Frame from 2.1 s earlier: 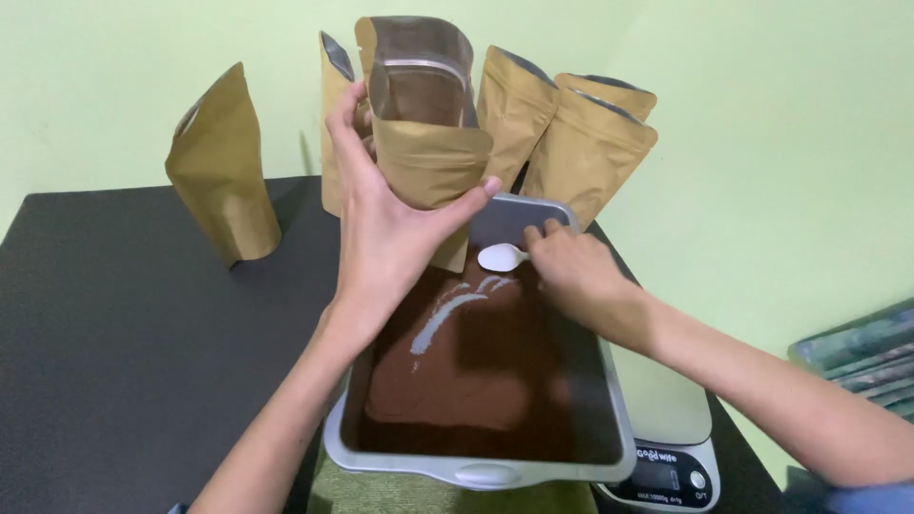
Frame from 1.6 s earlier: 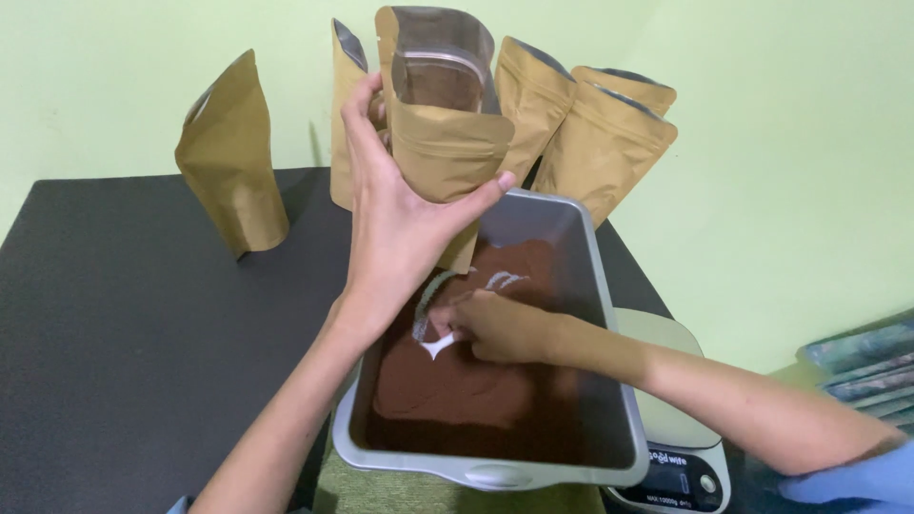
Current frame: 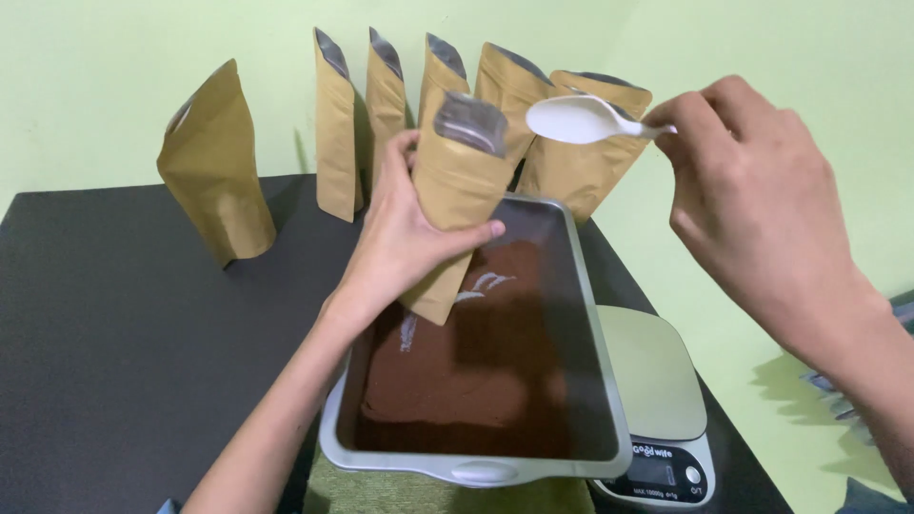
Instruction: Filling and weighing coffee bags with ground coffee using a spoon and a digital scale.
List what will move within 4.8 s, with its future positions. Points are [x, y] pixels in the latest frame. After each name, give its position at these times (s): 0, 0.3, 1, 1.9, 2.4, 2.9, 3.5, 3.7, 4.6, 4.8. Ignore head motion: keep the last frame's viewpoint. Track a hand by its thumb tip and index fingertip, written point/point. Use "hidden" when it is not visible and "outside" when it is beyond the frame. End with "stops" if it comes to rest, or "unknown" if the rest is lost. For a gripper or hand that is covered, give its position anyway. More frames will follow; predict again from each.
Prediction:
open kraft coffee pouch: [454, 203] [422, 147] [442, 162] [482, 233] [469, 226] [511, 236] outside outside [720, 443] [752, 424]
white plastic spoon: [614, 126] [503, 256] [443, 359] [610, 171] [635, 149] [541, 373] [599, 403] stops
kraft stand-up pouch: [216, 168] [216, 168] [216, 168] [216, 168] [216, 168] [216, 168] [216, 168] [216, 168] [208, 159] [141, 187]
left hand: [501, 232]/[426, 135] [487, 176]/[364, 82] [496, 186]/[385, 99] [516, 276]/[469, 165] [512, 255]/[443, 145] [609, 251]/[425, 84] outside/[437, 444] outside/[468, 459] [223, 176]/[198, 186] [149, 219]/[119, 215]
right hand: [676, 137]/[663, 121] [539, 263]/[524, 252] [472, 354]/[448, 365] [655, 169]/[644, 192] [714, 133]/[685, 148] [547, 373]/[552, 351] outside outside [744, 492]/[741, 462] [768, 477]/[773, 452]

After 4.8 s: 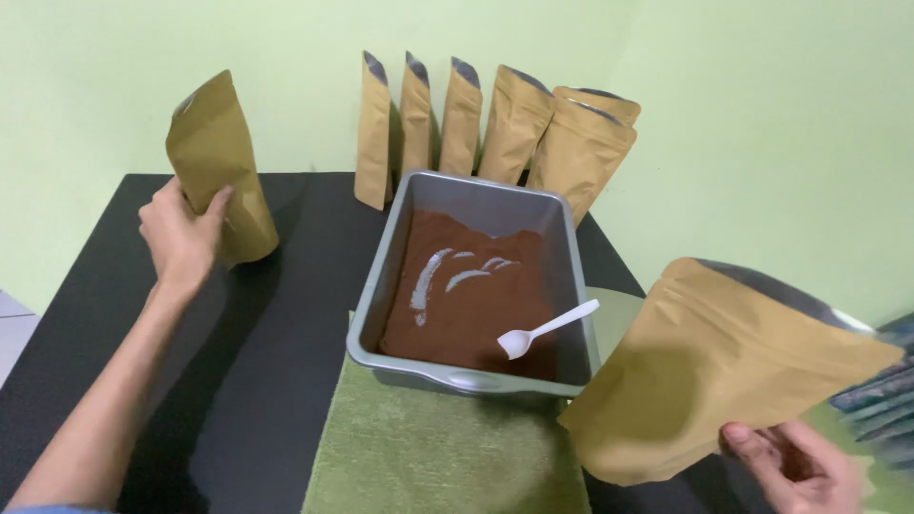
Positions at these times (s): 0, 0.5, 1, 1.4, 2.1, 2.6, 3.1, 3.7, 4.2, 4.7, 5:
open kraft coffee pouch: [707, 374] [822, 342] [706, 278] [701, 278] [701, 278] [701, 278] [701, 278] [701, 278] [701, 278] [688, 289] [766, 218]
kraft stand-up pouch: [221, 168] [165, 233] [159, 239] stops
gray tub of ground coffee: [476, 283] [476, 283] [476, 283] [476, 283] [476, 283] [476, 283] [466, 291] [449, 301] [461, 300] stops
kraft stand-up pouch: [373, 131] [373, 131] [373, 131] [373, 131] [412, 122] [427, 128] stops
kraft stand-up pouch: [417, 114] [417, 114] [417, 114] [417, 114] [450, 122] [466, 132] stops
kraft stand-up pouch: [461, 119] [461, 119] [461, 119] [461, 119] [497, 126] [510, 128] stops
kraft stand-up pouch: [514, 124] [514, 124] [514, 124] [514, 124] [533, 127] stops
left hand: [226, 191]/[204, 187] [204, 273]/[69, 238] [475, 471]/[520, 488] [382, 156]/[309, 120] [422, 169]/[396, 150] [404, 206]/[370, 145] [386, 259]/[387, 214] [372, 262]/[347, 216] unknown
right hand: [730, 434]/[738, 414] [889, 398]/[881, 397] [715, 320]/[711, 312] [833, 379]/[835, 368] [760, 350]/[757, 329] [778, 347]/[750, 325] [635, 462]/[631, 450] outside/[534, 475] [768, 411]/[755, 395] [706, 359]/[704, 361] [784, 297]/[790, 294]

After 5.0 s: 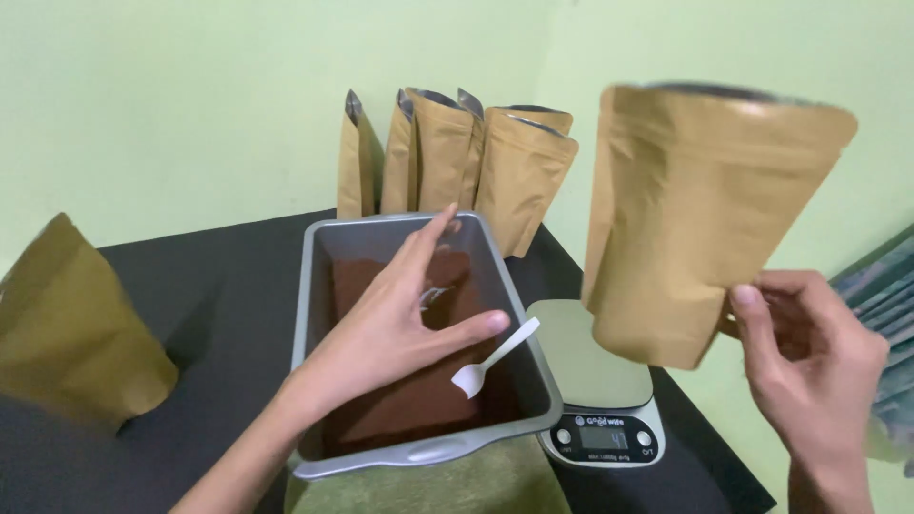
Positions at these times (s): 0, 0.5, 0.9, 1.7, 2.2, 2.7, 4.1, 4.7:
open kraft coffee pouch: [693, 221] [380, 231] [364, 215] [351, 211] [389, 237] [409, 251] [345, 214] [347, 212]
white plastic spoon: [493, 358] [493, 358] [485, 366] [446, 342] [531, 220] [476, 188] [491, 324] [468, 357]
left hand: [500, 321]/[453, 203] [432, 266]/[333, 177] [418, 248]/[309, 180] [402, 238]/[292, 181] [419, 270]/[349, 207] [431, 293]/[379, 213] [392, 246]/[296, 195] [392, 248]/[298, 197]
right hand: [723, 294]/[728, 289] [452, 294]/[436, 268] [513, 364]/[501, 356] [470, 340]/[469, 348] [566, 226]/[554, 238] [519, 184]/[508, 202] [535, 342]/[512, 328] [513, 364]/[493, 363]

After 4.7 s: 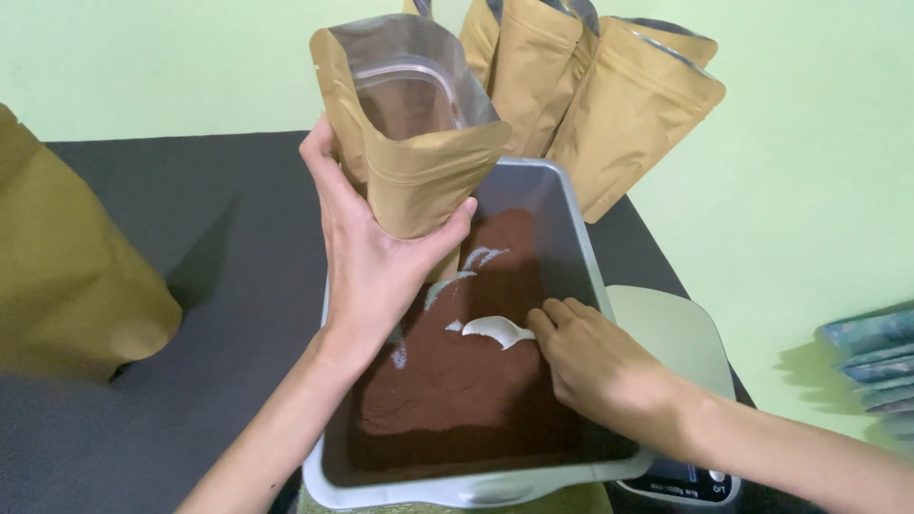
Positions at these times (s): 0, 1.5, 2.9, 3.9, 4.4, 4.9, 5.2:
open kraft coffee pouch: [414, 146] [440, 173] [485, 216] [517, 231] outside outside outside
white plastic spoon: [517, 333] [593, 221] [627, 131] [592, 410] stops
left hand: [469, 207]/[347, 115] [489, 231]/[383, 129] [503, 274]/[446, 160] [637, 339]/[430, 132] outside outside/[473, 509] outside/[488, 439]
right hand: [571, 351]/[546, 346] [667, 254]/[638, 242] [683, 151]/[668, 151] [590, 437]/[588, 346] outside outside outside

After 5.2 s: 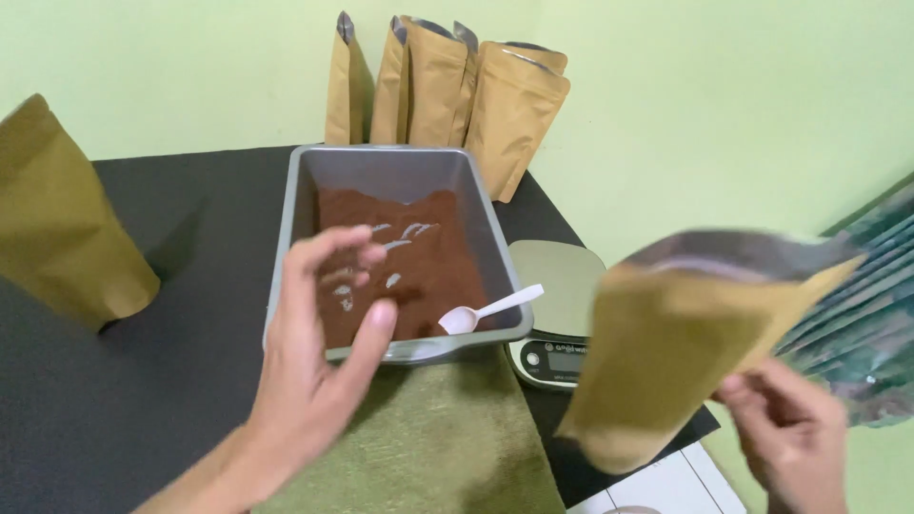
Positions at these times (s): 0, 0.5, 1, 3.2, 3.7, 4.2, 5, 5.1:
open kraft coffee pouch: [685, 350] [622, 218] [608, 212] [608, 212] [608, 212] [625, 106] [409, 167] [408, 169]
white plastic spoon: [486, 311] [486, 311] [486, 311] [486, 311] [486, 311] [486, 311] [486, 305] [487, 260]
left hand: [384, 305]/[365, 236] [407, 271]/[390, 254] [414, 282]/[393, 272] [400, 296]/[380, 278] [431, 252]/[410, 210] [501, 264]/[433, 108] [418, 232]/[363, 126] [415, 235]/[365, 131]
right hand: [725, 383]/[715, 374] [649, 254]/[638, 263] [668, 316]/[685, 298] unknown

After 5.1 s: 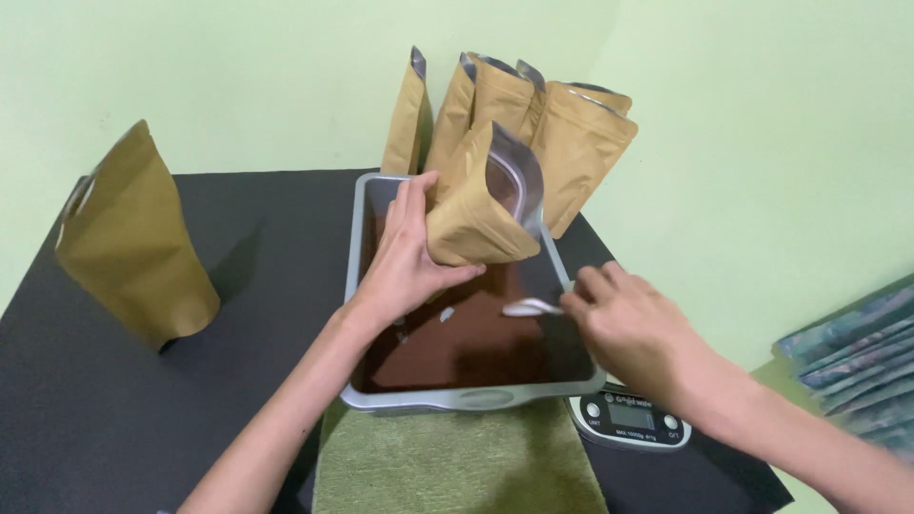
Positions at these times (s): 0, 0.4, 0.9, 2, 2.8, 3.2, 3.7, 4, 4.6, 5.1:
open kraft coffee pouch: [476, 211] [483, 229] [475, 226] [473, 224] [440, 191] [433, 186] [527, 223] [553, 318] [517, 442] [523, 476]
white plastic spoon: [551, 308] [579, 226] hidden [546, 221] [600, 220] [549, 315] [588, 398] stops
left hand: [482, 280]/[441, 174] [464, 289]/[454, 192] [457, 287]/[451, 190] [458, 286]/[446, 188] [457, 254]/[399, 174] [466, 248]/[395, 167] [609, 336]/[440, 188] [549, 510]/[472, 343] outside/[481, 439] outside/[481, 468]
right hand: [586, 322]/[583, 318] [643, 249]/[625, 241] [508, 226]/[506, 233] [579, 205]/[553, 217] [660, 216]/[626, 219] [595, 314]/[565, 306] [559, 351]/[555, 346] [606, 419]/[595, 403] [574, 498]/[555, 475] outside

